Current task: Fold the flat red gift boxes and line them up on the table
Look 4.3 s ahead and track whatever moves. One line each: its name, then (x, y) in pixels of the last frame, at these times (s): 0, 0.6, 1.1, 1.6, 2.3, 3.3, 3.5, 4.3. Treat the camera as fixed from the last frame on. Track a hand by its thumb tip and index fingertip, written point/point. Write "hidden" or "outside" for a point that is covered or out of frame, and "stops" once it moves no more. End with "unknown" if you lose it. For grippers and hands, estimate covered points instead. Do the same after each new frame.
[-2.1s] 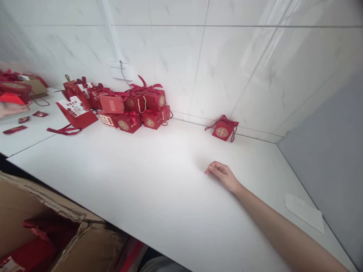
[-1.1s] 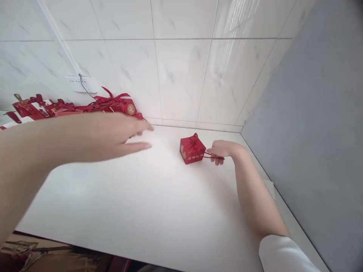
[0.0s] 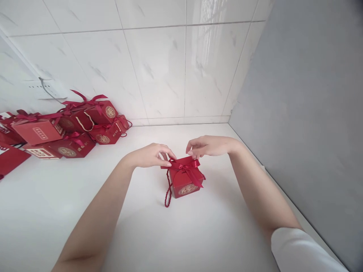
red gift box with ribbon bow and gold emblem: (185, 178) (181, 163) (176, 162) (175, 163) (168, 167) (172, 169) (172, 169) (179, 144)
left hand: (173, 165)/(176, 161) (168, 152)/(161, 158) (167, 150)/(165, 156) (165, 150)/(162, 157) (162, 147)/(157, 156) (175, 162)/(175, 160) (171, 152)/(172, 154) (165, 140)/(171, 147)
right hand: (191, 156)/(188, 155) (191, 142)/(187, 141) (169, 160)/(169, 153) (181, 157)/(174, 161) (187, 161)/(190, 169) (192, 186)/(190, 193) (192, 191)/(192, 193) (188, 142)/(182, 135)

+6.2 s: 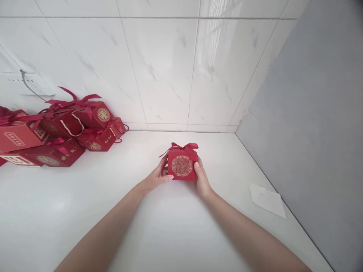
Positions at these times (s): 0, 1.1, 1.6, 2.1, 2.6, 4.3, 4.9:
red gift box with ribbon bow and gold emblem: (182, 163) (181, 163) (175, 157) (175, 157) (173, 158) (182, 167) (181, 160)
left hand: (174, 175)/(172, 153) (173, 169)/(172, 153) (162, 158)/(173, 157) (163, 159)/(170, 155) (163, 164)/(166, 152) (170, 185)/(166, 153) (170, 168)/(169, 151)
right hand: (195, 162)/(191, 152) (194, 162)/(191, 154) (183, 171)/(188, 150) (188, 168)/(189, 151) (187, 170)/(187, 154) (198, 169)/(185, 161) unknown

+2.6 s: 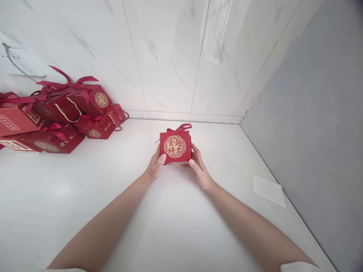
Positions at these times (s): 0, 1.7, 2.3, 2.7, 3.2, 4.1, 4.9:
red gift box with ribbon bow and gold emblem: (175, 147) (185, 155) (184, 149) (174, 141) (177, 143) (169, 152) (164, 159)
left hand: (165, 153)/(167, 141) (172, 173)/(168, 141) (172, 157)/(171, 140) (162, 146)/(168, 143) (166, 147)/(169, 142) (155, 161)/(164, 163) (151, 168)/(152, 156)
right hand: (190, 159)/(190, 142) (201, 159)/(187, 150) unknown

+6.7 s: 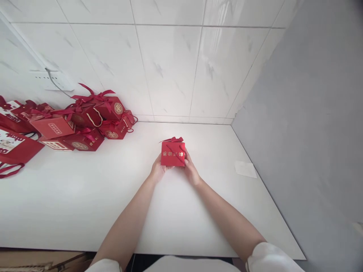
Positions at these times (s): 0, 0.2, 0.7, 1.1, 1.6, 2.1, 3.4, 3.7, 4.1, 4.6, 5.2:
red gift box with ribbon bow and gold emblem: (173, 153) (174, 152) (179, 148) (186, 144) (186, 143) (192, 141) (177, 149) (178, 148) (177, 148) (173, 147) (178, 151)
left hand: (166, 154)/(170, 151) (165, 154)/(170, 152) (165, 155)/(172, 151) (175, 162)/(177, 151) (176, 162)/(178, 152) (177, 163)/(178, 153) (168, 156)/(170, 151) (169, 154)/(170, 153) (167, 154)/(170, 151) (170, 156)/(162, 145) (170, 159)/(171, 150)
right hand: (186, 158)/(183, 146) (186, 156)/(181, 146) (191, 150)/(177, 153) (197, 149)/(181, 152) (197, 149)/(181, 150) (203, 148)/(186, 147) unknown

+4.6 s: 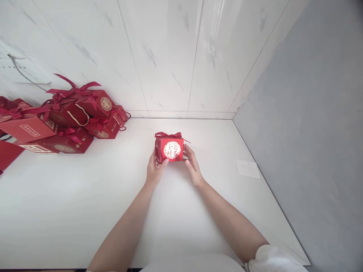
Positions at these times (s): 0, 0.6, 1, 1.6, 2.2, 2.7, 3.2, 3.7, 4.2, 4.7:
red gift box with ribbon bow and gold emblem: (170, 149) (176, 153) (177, 154) (177, 153) (177, 152) (178, 151) (178, 151) (172, 158) (178, 153) (176, 154)
left hand: (167, 159)/(158, 146) (166, 162)/(167, 151) (169, 166)/(170, 153) (169, 163)/(170, 153) (168, 163)/(169, 154) (168, 161)/(169, 153) (164, 159)/(164, 150) (157, 153)/(166, 155) (161, 157)/(166, 151) (168, 164)/(167, 152)

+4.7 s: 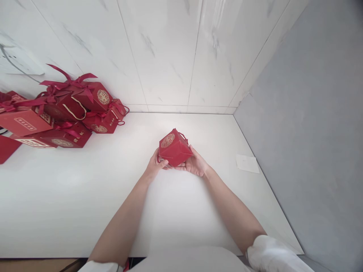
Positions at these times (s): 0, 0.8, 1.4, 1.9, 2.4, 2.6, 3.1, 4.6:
red gift box with ribbon bow and gold emblem: (175, 148) (172, 152) (173, 151) (177, 155) (170, 156) (170, 156) (171, 157) (166, 164)
left hand: (167, 159)/(166, 147) (161, 153)/(166, 148) (168, 159)/(156, 140) (172, 169)/(168, 146) (167, 167)/(163, 144) (167, 170)/(162, 143) (169, 171)/(163, 144) (163, 166)/(165, 157)
right hand: (189, 145)/(174, 151) (186, 148)/(172, 155) (187, 151)/(183, 144) (178, 167)/(181, 140) (179, 169)/(177, 144) (179, 173)/(177, 147) (180, 171)/(178, 147) (173, 179)/(170, 150)

